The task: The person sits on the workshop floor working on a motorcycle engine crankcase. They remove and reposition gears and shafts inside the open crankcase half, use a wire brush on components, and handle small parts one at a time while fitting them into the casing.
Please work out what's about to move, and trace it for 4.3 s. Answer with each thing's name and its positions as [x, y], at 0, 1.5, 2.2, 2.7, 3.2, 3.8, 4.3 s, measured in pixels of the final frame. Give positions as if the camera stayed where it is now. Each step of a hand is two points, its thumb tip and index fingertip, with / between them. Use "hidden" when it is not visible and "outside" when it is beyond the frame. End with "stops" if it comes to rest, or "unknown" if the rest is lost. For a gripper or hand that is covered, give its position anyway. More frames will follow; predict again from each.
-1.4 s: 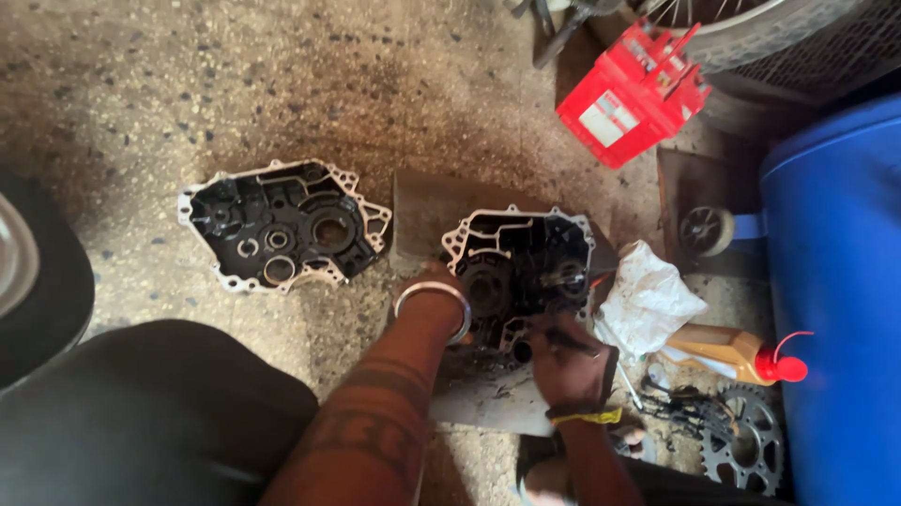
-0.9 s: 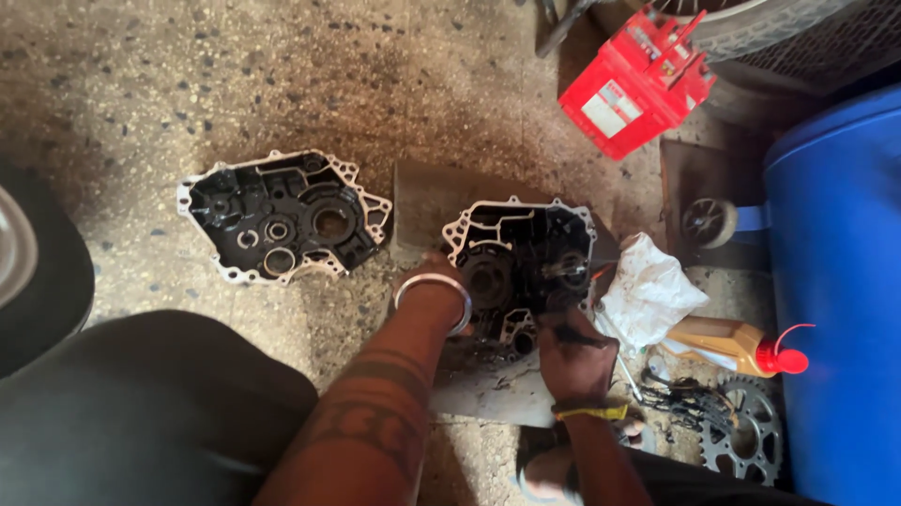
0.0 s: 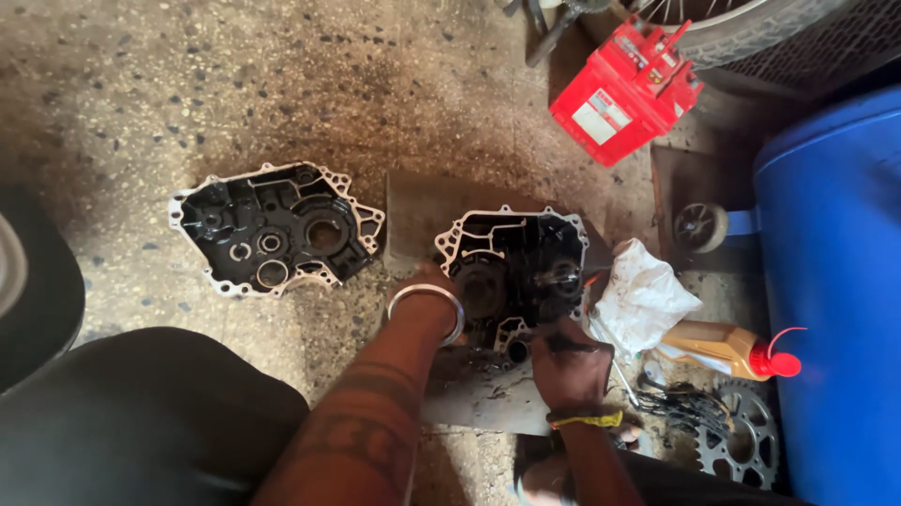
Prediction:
flat metal scraper blade: [570, 344] [568, 345] [568, 345] [568, 348] [565, 349] [556, 329] [562, 327]

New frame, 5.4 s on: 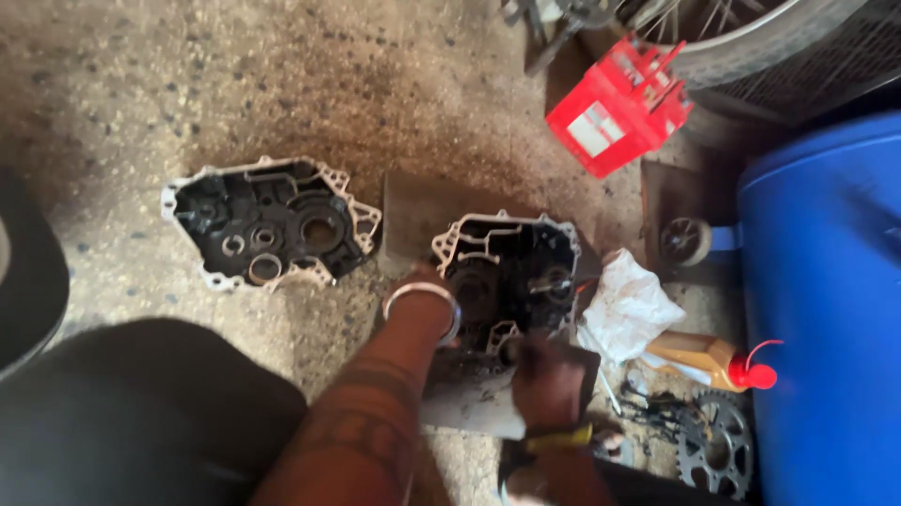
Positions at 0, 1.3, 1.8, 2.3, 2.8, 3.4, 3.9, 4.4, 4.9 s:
flat metal scraper blade: [542, 354] [538, 356] [535, 362] [533, 365] [539, 356] [537, 362] [534, 352] [538, 353] [550, 337]
right hand: [526, 346]/[523, 342] [519, 349]/[514, 346] [519, 351]/[513, 346] [513, 359]/[513, 347] [521, 350]/[516, 346] [519, 350]/[513, 347] [514, 347]/[517, 346] [520, 347]/[518, 344] [530, 339]/[528, 335]

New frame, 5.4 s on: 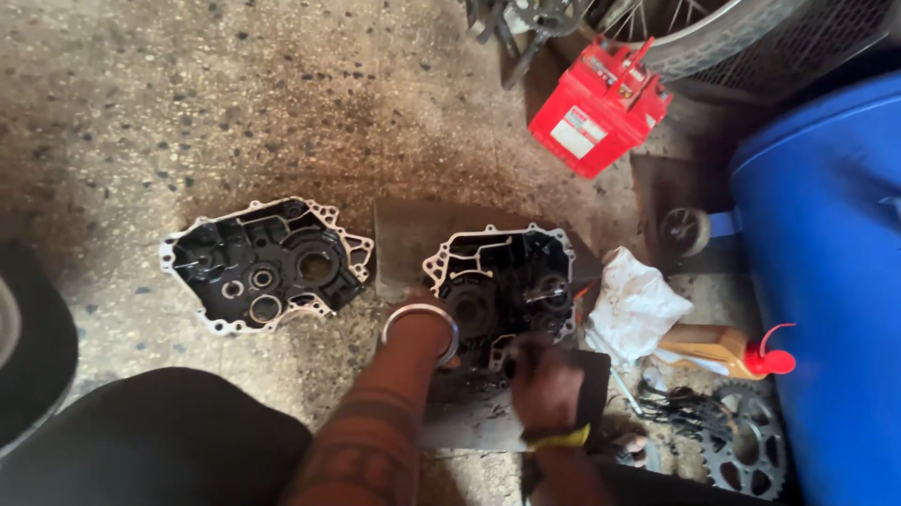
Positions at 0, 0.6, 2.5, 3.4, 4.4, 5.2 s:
flat metal scraper blade: [535, 357] [559, 360] hidden hidden hidden [604, 369]
left hand: [451, 374]/[410, 291] [453, 371]/[411, 297] [435, 377]/[403, 303] [442, 380]/[394, 297] [440, 386]/[406, 326] [462, 378]/[419, 302]

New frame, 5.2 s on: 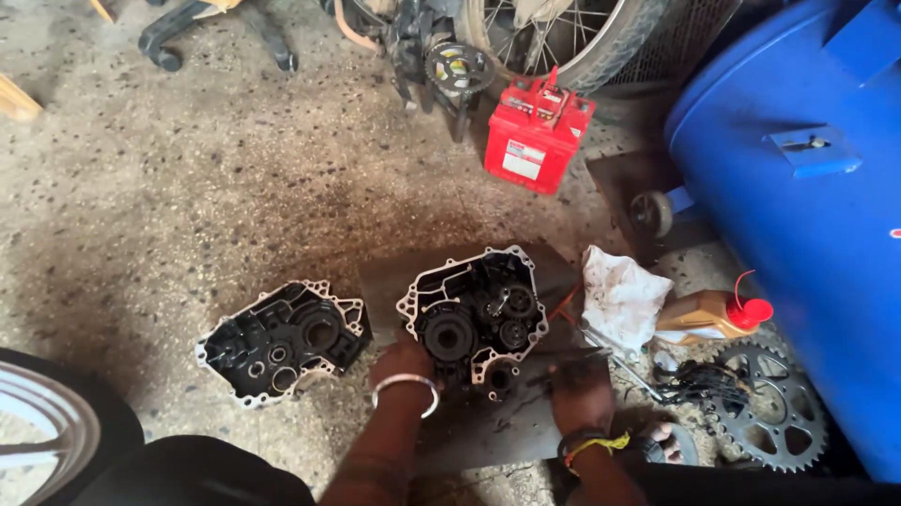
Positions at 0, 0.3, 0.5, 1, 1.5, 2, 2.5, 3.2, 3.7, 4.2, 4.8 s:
flat metal scraper blade: [574, 357] [587, 338] [577, 328] [571, 336] [559, 341] [522, 327] [508, 329] [506, 332] [503, 335] [517, 327] [503, 332]
left hand: [443, 389]/[395, 334] [437, 379]/[406, 328] [433, 381]/[404, 322] [425, 369]/[406, 327] [425, 370]/[412, 329] [428, 380]/[406, 336] stops
right hand: [550, 368]/[561, 370] [558, 343]/[581, 336] [544, 340]/[572, 326] [536, 344]/[561, 332] [523, 345]/[543, 334] [502, 335]/[509, 329] [494, 333]/[500, 327] [496, 334]/[499, 332] [489, 340]/[491, 337] [499, 334]/[503, 328] [493, 334]/[494, 329]

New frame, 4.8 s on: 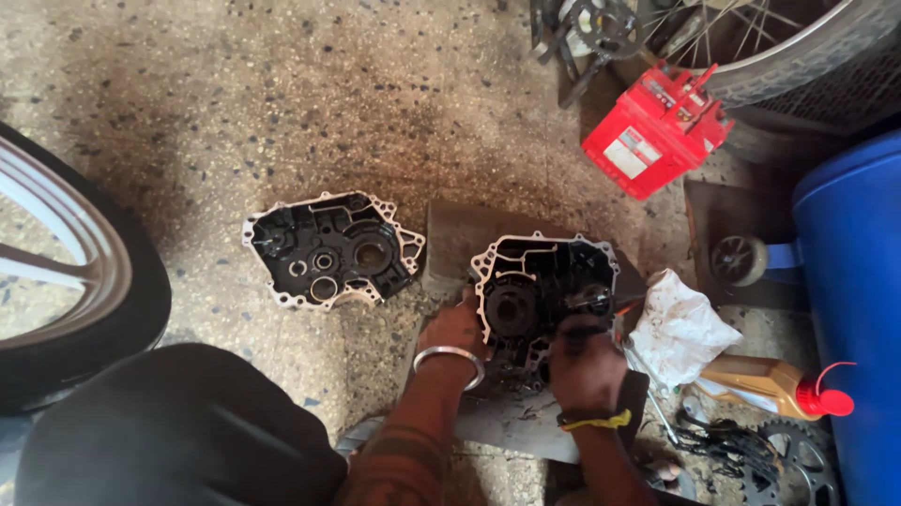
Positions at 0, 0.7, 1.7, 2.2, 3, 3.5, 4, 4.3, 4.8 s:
flat metal scraper blade: [584, 332] [585, 326] [601, 332] [580, 335] [580, 326] [573, 342] [567, 347] [565, 343] [563, 341]
right hand: [571, 330]/[574, 325] [567, 328]/[569, 324] [572, 329]/[576, 326] [559, 333]/[563, 328] [553, 333]/[555, 328] [545, 339]/[546, 334] [543, 345]/[540, 342] stops

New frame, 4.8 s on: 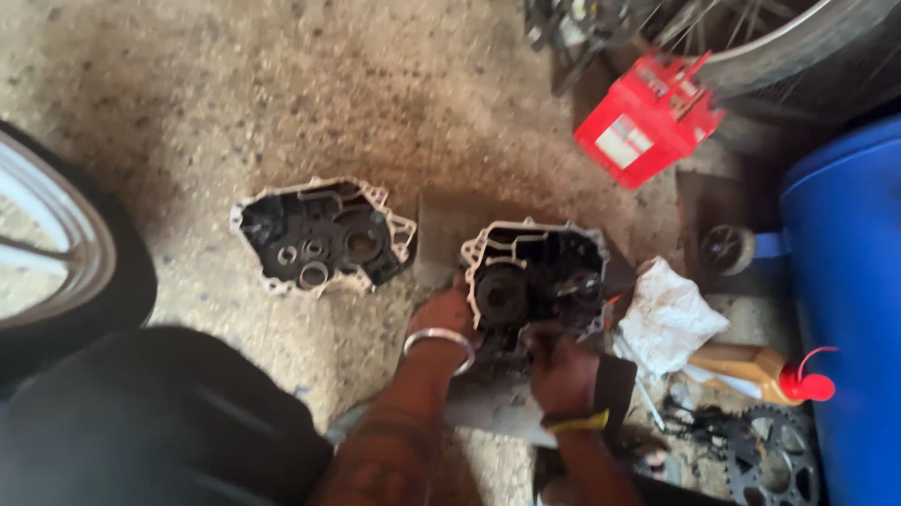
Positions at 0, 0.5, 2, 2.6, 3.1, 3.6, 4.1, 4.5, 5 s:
flat metal scraper blade: [558, 335] [562, 330] [592, 350] [594, 348] [589, 346] [602, 352] [592, 345] stops
right hand: [536, 340]/[533, 337] [536, 335]/[535, 330] [550, 342]/[561, 343] [550, 342]/[561, 343] [546, 344]/[559, 343] [553, 343]/[566, 342] [549, 339]/[562, 338] stops

